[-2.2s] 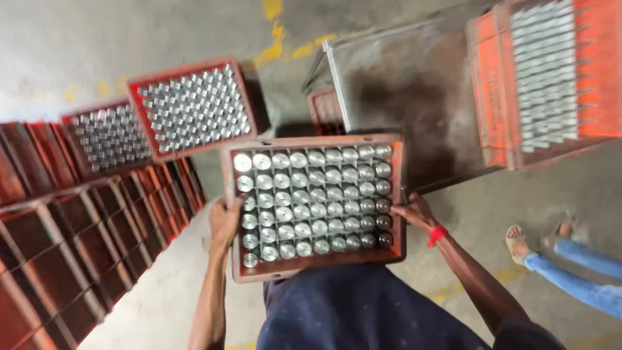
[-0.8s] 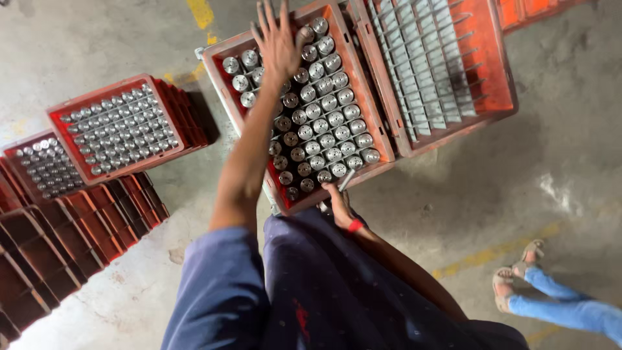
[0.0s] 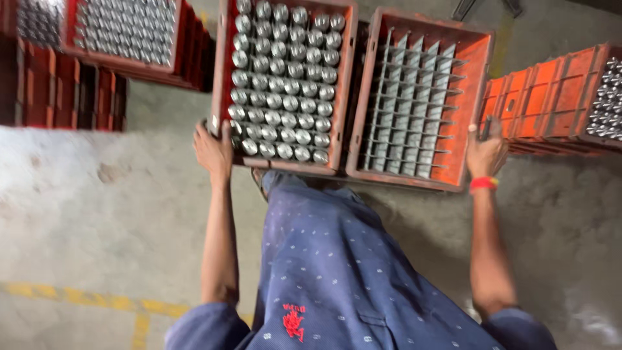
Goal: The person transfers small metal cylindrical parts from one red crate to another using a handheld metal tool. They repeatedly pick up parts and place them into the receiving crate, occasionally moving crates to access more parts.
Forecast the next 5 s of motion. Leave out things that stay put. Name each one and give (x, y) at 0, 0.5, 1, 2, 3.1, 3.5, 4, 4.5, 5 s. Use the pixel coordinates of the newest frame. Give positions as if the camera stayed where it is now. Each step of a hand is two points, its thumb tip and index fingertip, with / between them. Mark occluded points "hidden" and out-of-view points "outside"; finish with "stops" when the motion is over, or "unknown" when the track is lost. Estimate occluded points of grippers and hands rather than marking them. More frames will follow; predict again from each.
red crate with mostly empty divider grid: (420, 100) (409, 98) (405, 97) (410, 98) stops
metal gauge tool with rod handle: (486, 129) (466, 119) (458, 118) (493, 145) (420, 173) (425, 150) (430, 147) (417, 150) (417, 162)
metal cylindrical part: (321, 157) (321, 157) (321, 157) (321, 157) (327, 157) (375, 166) (397, 157) (363, 165) (347, 161)
left hand: (228, 115)/(202, 112) (229, 114)/(212, 109) (225, 111)/(207, 116) (304, 160)/(306, 148) (308, 174)/(306, 153) (378, 174)/(371, 166) (386, 168)/(382, 155) (360, 179)/(352, 161) (315, 168)/(318, 154)
right hand: (463, 118)/(487, 111) (441, 122)/(452, 99) (437, 122)/(447, 103) (517, 130)/(495, 132) (408, 161)/(396, 167) (411, 138)/(406, 134) (417, 132)/(417, 127) (403, 140)/(401, 133) (401, 152)/(401, 147)

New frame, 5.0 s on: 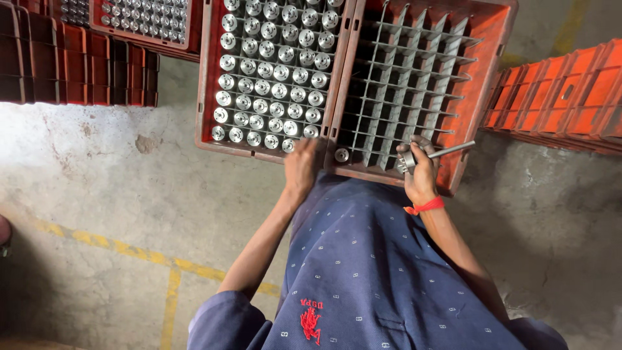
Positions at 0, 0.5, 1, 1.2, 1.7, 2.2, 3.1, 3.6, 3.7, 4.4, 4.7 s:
metal gauge tool with rod handle: (429, 157) (429, 162) (425, 152) (427, 143) (415, 143) (414, 141) (434, 156) (431, 164) (427, 160) (424, 154) (451, 147)
metal cylindrical part: (311, 132) (299, 131) (365, 162) (382, 160) (382, 168) (369, 158) (346, 137) stops
metal cylindrical part: (313, 116) (313, 116) (313, 116) (313, 116) (313, 116) (313, 116) (312, 114) (309, 132) (328, 136) (386, 172) (351, 123)
left hand: (316, 156)/(320, 141) (302, 142)/(288, 125) (368, 169)/(363, 156) (379, 170)/(373, 158) (384, 179)/(377, 159) (368, 172)/(360, 148) (304, 121)/(304, 107) (326, 152)/(314, 136) (348, 148)/(339, 142) (388, 190)/(387, 180) (349, 141)/(349, 120)
right hand: (412, 144)/(412, 138) (413, 152)/(413, 145) (405, 141)/(405, 133) (408, 129)/(409, 123) (393, 138)/(390, 132) (397, 130)/(395, 123) (428, 140)/(415, 149) (418, 151)/(407, 152) (413, 148)/(405, 145) (398, 146)/(394, 139) (434, 132)/(436, 125)

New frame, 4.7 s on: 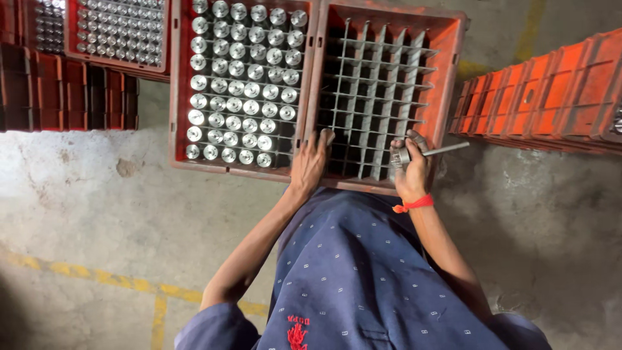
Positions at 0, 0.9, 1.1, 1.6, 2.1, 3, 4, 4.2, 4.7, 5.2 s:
metal gauge tool with rod handle: (424, 154) (402, 173) (402, 173) (391, 151) (391, 153) (400, 164) (393, 150) (396, 151) (425, 148) (420, 171)
metal cylindrical part: (288, 113) (279, 110) (264, 121) (346, 171) (362, 176) (327, 116) stops
metal cylindrical part: (289, 95) (289, 95) (289, 95) (289, 95) (289, 95) (289, 95) (347, 167) (358, 165) (348, 136) (329, 97)
left hand: (326, 154)/(325, 133) (286, 119)/(270, 102) (272, 142)/(254, 122) (354, 180)/(344, 168) (368, 189)/(361, 174) (285, 104)/(283, 82) (348, 176)/(341, 162) (359, 174)/(347, 155) (340, 150)/(340, 125) (312, 97)/(320, 79)
right hand: (407, 140)/(408, 134) (385, 162)/(385, 156) (386, 162)/(384, 156) (370, 142)/(369, 136) (371, 148)/(369, 141) (384, 152)/(384, 146) (373, 139)/(373, 133) (379, 137)/(380, 132) (410, 132)/(411, 127) (408, 153)/(410, 149)

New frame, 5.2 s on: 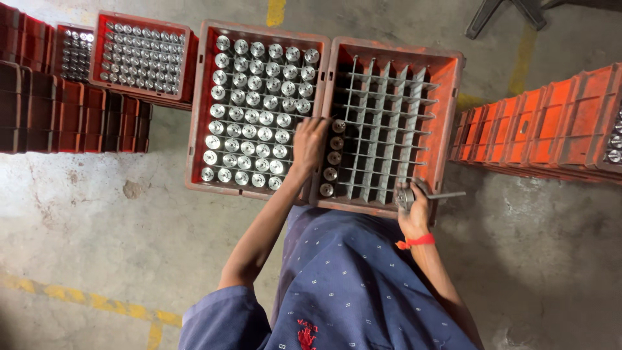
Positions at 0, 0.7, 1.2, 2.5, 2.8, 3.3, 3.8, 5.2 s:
metal gauge tool with rod handle: (425, 197) (411, 202) (394, 180) (416, 199) (418, 204) (418, 206) (396, 180) (415, 208)
metal cylindrical part: (303, 106) (294, 130) (363, 196) (345, 189) stops
metal cylindrical part: (305, 89) (305, 89) (305, 89) (305, 89) (305, 89) (292, 102) (365, 197) (345, 176)
left hand: (321, 126)/(329, 110) (300, 122)/(294, 116) (366, 206)/(360, 195) (349, 191)/(351, 186) (310, 103)/(306, 87) (312, 110)/(302, 95) (368, 210)/(364, 197) (312, 75)/(310, 56)
right hand: (412, 180)/(414, 176) (397, 190)/(397, 185) (375, 171)/(376, 166) (403, 186)/(403, 181) (405, 189)/(405, 184) (403, 191)/(402, 185) (378, 170)/(377, 165) (403, 192)/(402, 187)

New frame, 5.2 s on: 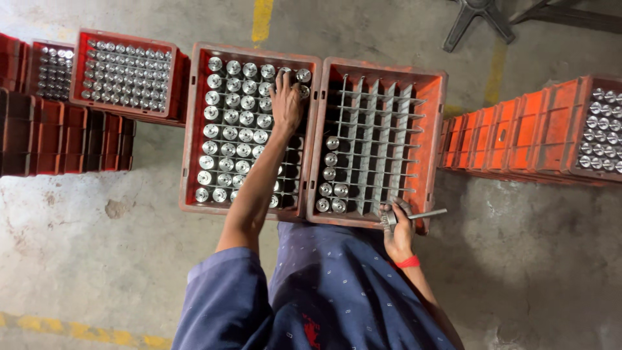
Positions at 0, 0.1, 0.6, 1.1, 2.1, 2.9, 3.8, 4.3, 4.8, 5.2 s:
metal gauge tool with rod handle: (407, 218) (410, 220) (396, 193) (394, 195) (397, 196) (395, 197) (410, 205) (401, 208) (400, 192) (406, 198)
metal cylindrical part: (302, 92) (301, 92) (345, 186) (374, 216) (355, 208) stops
metal cylindrical part: (273, 185) (273, 185) (273, 185) (273, 185) (271, 188) (367, 211) stops
metal cylindrical part: (273, 201) (273, 201) (273, 201) (273, 201) (273, 201) (273, 201) (273, 201) (266, 204) (365, 209) (375, 216)
left hand: (303, 93)/(301, 75) (306, 97)/(300, 80) (353, 189)/(347, 181) (381, 228)/(369, 212) (279, 189)/(264, 181) (365, 219)/(360, 203) (293, 208)/(291, 199) (264, 213)/(252, 199) (367, 216)/(360, 204) (383, 229)/(372, 210)
right hand: (395, 203)/(394, 198) (397, 206)/(396, 201) (379, 182)/(378, 177) (376, 190)/(373, 185) (382, 188)/(381, 183) (376, 186)/(377, 181) (395, 195)/(395, 190) (384, 199)/(383, 193) (383, 183)/(382, 178) (390, 191)/(388, 185)

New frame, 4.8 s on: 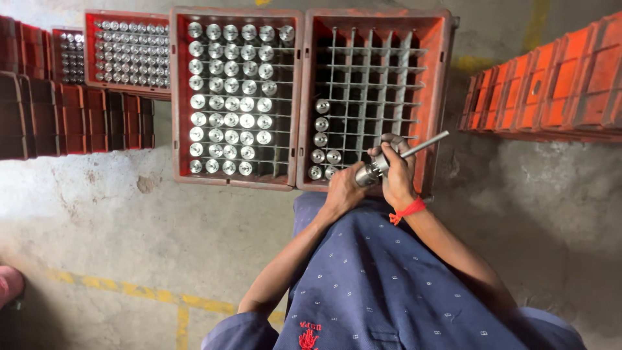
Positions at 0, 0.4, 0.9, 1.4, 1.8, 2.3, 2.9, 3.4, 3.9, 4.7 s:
metal gauge tool with rod handle: (403, 156) (413, 162) (429, 171) (410, 169) (393, 165) (403, 166) (444, 169) (411, 163) (391, 165) (435, 159)
metal cylindrical part: (367, 175) (378, 182) (386, 178) stops
metal cylindrical part: (247, 153) (247, 153) (247, 153) (244, 157) (315, 154) (375, 185) (402, 178) stops
metal cylindrical part: (245, 168) (245, 168) (245, 168) (245, 168) (245, 168) (245, 168) (245, 168) (246, 166) (321, 166) (353, 161)
left hand: (370, 183)/(363, 170) (386, 196)/(376, 176) (340, 180)/(344, 170) (257, 157)/(240, 149) (327, 158)/(322, 155) (385, 199)/(379, 180) (350, 188)/(353, 174) (256, 168)/(245, 166) (339, 168)/(332, 159) (342, 181)/(350, 154)
right hand: (384, 146)/(383, 141) (395, 155)/(393, 148) (411, 160)/(413, 154) (392, 161)/(391, 155) (375, 157)/(374, 151) (384, 159)/(381, 154) (426, 157)/(427, 151) (394, 156)/(393, 150) (373, 157)/(371, 150) (418, 147)/(417, 141)

